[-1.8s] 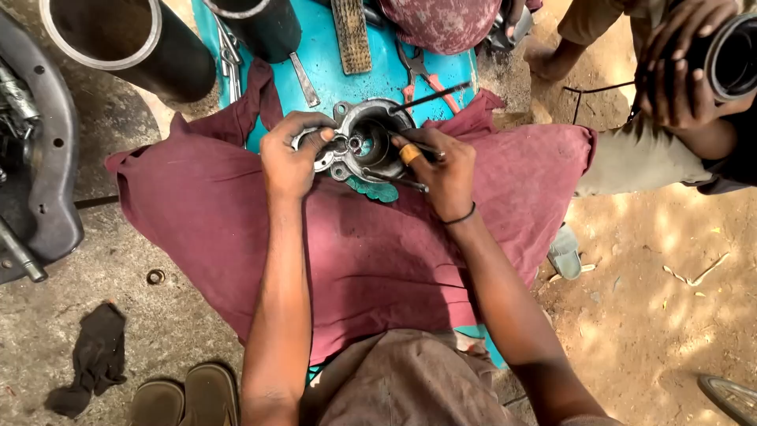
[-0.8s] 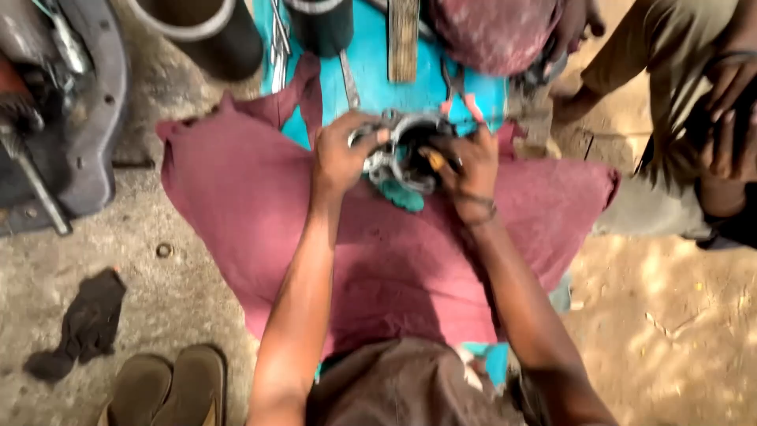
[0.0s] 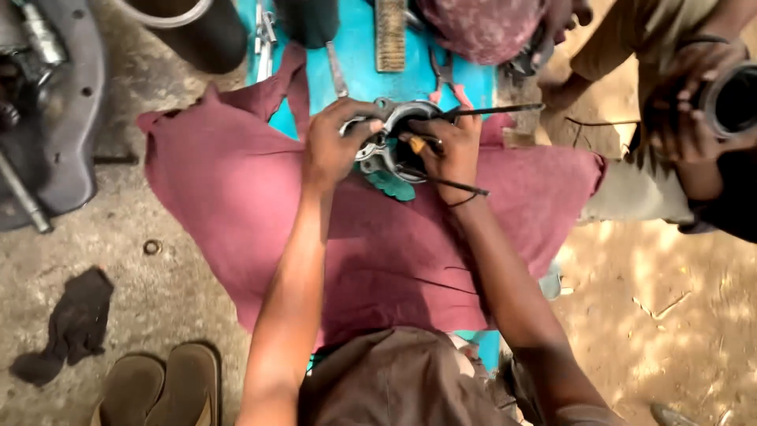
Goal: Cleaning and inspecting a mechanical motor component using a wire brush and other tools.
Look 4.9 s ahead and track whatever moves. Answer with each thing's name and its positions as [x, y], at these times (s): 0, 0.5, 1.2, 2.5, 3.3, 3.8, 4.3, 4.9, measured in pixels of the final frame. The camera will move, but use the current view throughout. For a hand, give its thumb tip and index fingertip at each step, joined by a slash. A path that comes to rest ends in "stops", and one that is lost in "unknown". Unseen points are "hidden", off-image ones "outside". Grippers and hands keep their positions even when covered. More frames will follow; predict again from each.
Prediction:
thin metal scraping tool: [423, 138] [442, 142] [435, 137] [425, 143] [449, 162] [463, 173] [461, 141] hidden
left hand: [378, 125]/[378, 113] [376, 125]/[373, 113] [371, 123]/[369, 114] [373, 119]/[369, 110] [374, 122]/[369, 114] [376, 124]/[367, 115] [369, 116]/[361, 107] [382, 123]/[370, 111]
right hand: [410, 149]/[415, 134] [428, 145]/[429, 130] [424, 138]/[424, 123] [421, 147]/[416, 127] [419, 154]/[412, 133] [423, 156]/[420, 142] [452, 136]/[453, 129] [424, 144]/[429, 139]

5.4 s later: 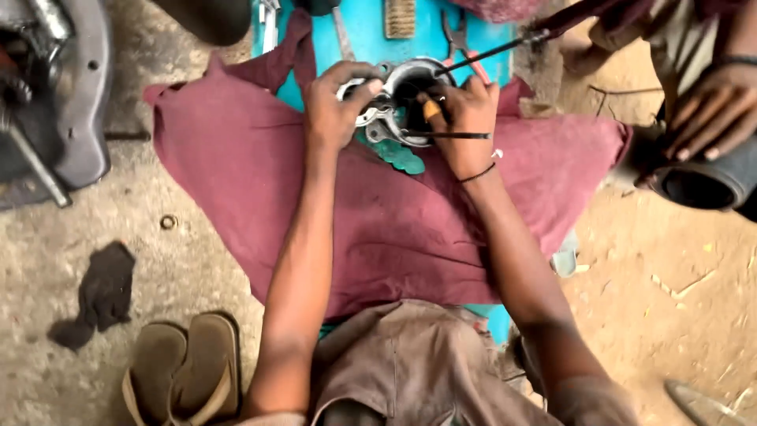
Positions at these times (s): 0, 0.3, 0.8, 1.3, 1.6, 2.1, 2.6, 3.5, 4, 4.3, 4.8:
metal motor housing with two long bolts: [401, 102] [399, 102] [404, 99] [405, 102] [410, 111] [410, 112] [413, 111] [410, 116] stops
thin metal scraping tool: hidden hidden hidden [457, 123] [464, 125] [447, 141] [443, 145] [455, 143] hidden hidden hidden
left hand: [381, 84]/[375, 72] [376, 82]/[361, 73] [377, 82]/[371, 74] [381, 85]/[375, 78] [383, 96]/[381, 88] [384, 97]/[382, 88] [390, 97]/[387, 87] stops
right hand: [427, 118]/[425, 100] [441, 107]/[442, 95] [443, 113]/[446, 104] [445, 122]/[447, 118] [449, 116]/[456, 111] [439, 135]/[446, 129] [444, 144]/[445, 132] [445, 151]/[443, 139] [449, 155]/[443, 133] [446, 152]/[443, 140] [443, 137]/[443, 127]

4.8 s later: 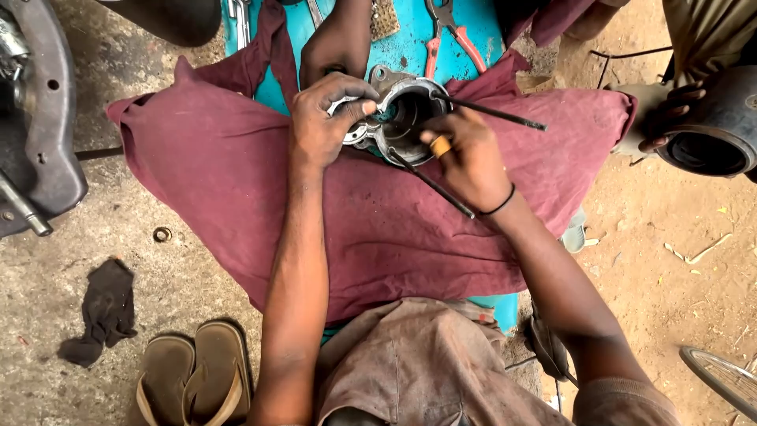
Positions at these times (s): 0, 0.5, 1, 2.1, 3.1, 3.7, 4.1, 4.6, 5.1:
thin metal scraping tool: hidden hidden hidden hidden [417, 109] [405, 124] [400, 126] stops
left hand: [374, 104]/[371, 94] [375, 106]/[374, 93] [379, 101]/[374, 90] [372, 99]/[366, 88] [358, 70]/[361, 79] [347, 70]/[364, 92] [350, 69]/[364, 93] [340, 61]/[358, 90] [336, 61]/[356, 89]
right hand: [433, 136]/[432, 126] [436, 135]/[436, 131] [436, 138]/[437, 127] [423, 119]/[421, 106] [453, 125]/[448, 114] [427, 145]/[423, 129] [423, 150]/[413, 126] [418, 145]/[416, 123] [416, 142]/[412, 122]

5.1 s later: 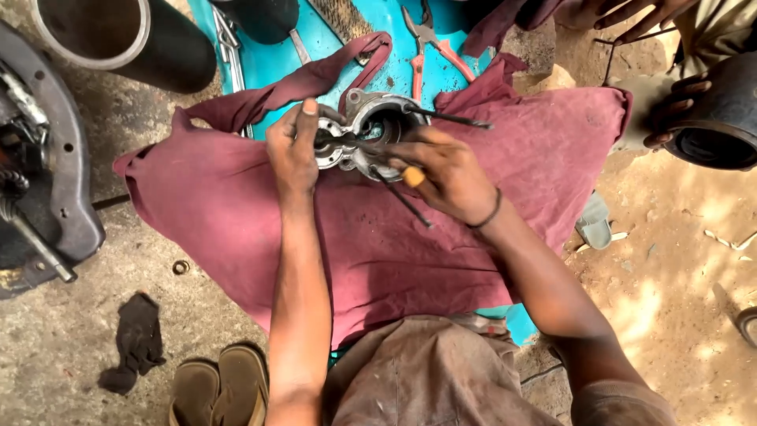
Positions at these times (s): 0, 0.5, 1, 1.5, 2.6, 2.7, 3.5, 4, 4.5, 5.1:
thin metal scraping tool: [376, 151] [376, 153] [361, 149] [365, 147] [359, 146] [363, 145] [368, 147] [401, 152] [420, 154] [416, 153]
left hand: [309, 100]/[336, 121] [316, 104]/[337, 120] [307, 99]/[335, 121] [310, 97]/[338, 116] [313, 101]/[340, 120] [310, 101]/[340, 120] [270, 105]/[331, 116] stops
right hand: [398, 168]/[391, 150] [392, 172]/[381, 149] [382, 161]/[374, 144] [374, 161]/[371, 141] [369, 158]/[366, 141] [375, 162]/[373, 146] [381, 167]/[378, 146] [419, 170]/[420, 158] [433, 174]/[434, 161] [436, 169]/[435, 159]

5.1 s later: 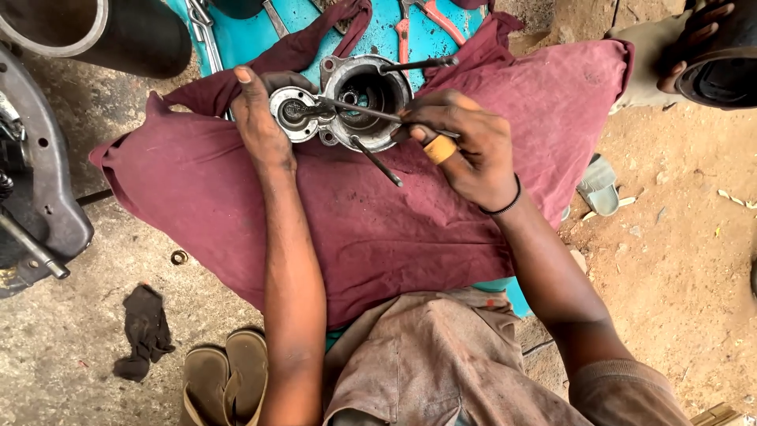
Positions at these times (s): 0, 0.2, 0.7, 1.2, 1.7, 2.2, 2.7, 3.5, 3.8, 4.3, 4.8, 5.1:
metal motor housing with two long bolts: [349, 104] [346, 108] [349, 109] [352, 107] [346, 115] [336, 105] [324, 89] [316, 89] [316, 88] [299, 50] [318, 48] [342, 66]
thin metal scraping tool: [393, 117] [389, 118] [460, 128] [464, 132] [430, 164] hidden hidden [380, 41] stops
teal wire brush: hidden hidden hidden hidden hidden hidden hidden outside outside [432, 119] [448, 130] [444, 112]
left hand: [236, 74]/[301, 87] [233, 79]/[301, 89] [239, 77]/[303, 92] [248, 71]/[304, 90] [249, 75]/[301, 95] [230, 75]/[287, 94] [224, 65]/[279, 82] [213, 64]/[271, 80] [210, 68]/[267, 79] [278, 60]/[254, 49] [319, 106]/[295, 43] [320, 88]/[313, 65]
right hand: [413, 131]/[412, 120] [415, 133]/[411, 122] [491, 148]/[485, 138] [472, 149]/[479, 135] [442, 170]/[447, 165] [412, 49]/[405, 26] [295, 1]/outside outside outside [461, 121]/[421, 114] [492, 123]/[438, 97] [474, 110]/[443, 89]

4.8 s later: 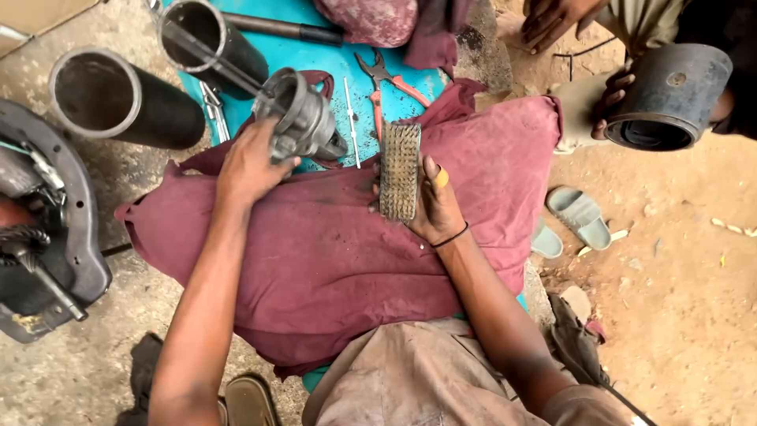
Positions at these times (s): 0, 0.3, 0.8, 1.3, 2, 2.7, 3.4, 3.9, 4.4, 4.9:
metal motor housing with two long bolts: [296, 117] [317, 129] [338, 142] [349, 151] [345, 152] [340, 149] [340, 153] [332, 161] [320, 120] [312, 110]
teal wire brush: [400, 172] [402, 158] [354, 116] [347, 114] [358, 137] [336, 142] [339, 100] [333, 132] [354, 115] [338, 158]
left hand: [299, 162]/[277, 115] [300, 148]/[294, 131] [303, 119]/[315, 136] [334, 141]/[333, 137] [322, 138]/[327, 140] [316, 125]/[329, 156] [311, 131]/[325, 149] [299, 117]/[316, 136] [290, 128]/[303, 124] [287, 132]/[295, 123]
right hand: [432, 163]/[391, 146] [424, 154]/[399, 140] [357, 129]/[362, 86] [339, 116]/[344, 115] [356, 142]/[357, 110] [329, 151]/[344, 112] [346, 103]/[353, 99] [332, 136]/[339, 110] [357, 130]/[364, 94] [350, 167]/[354, 145]

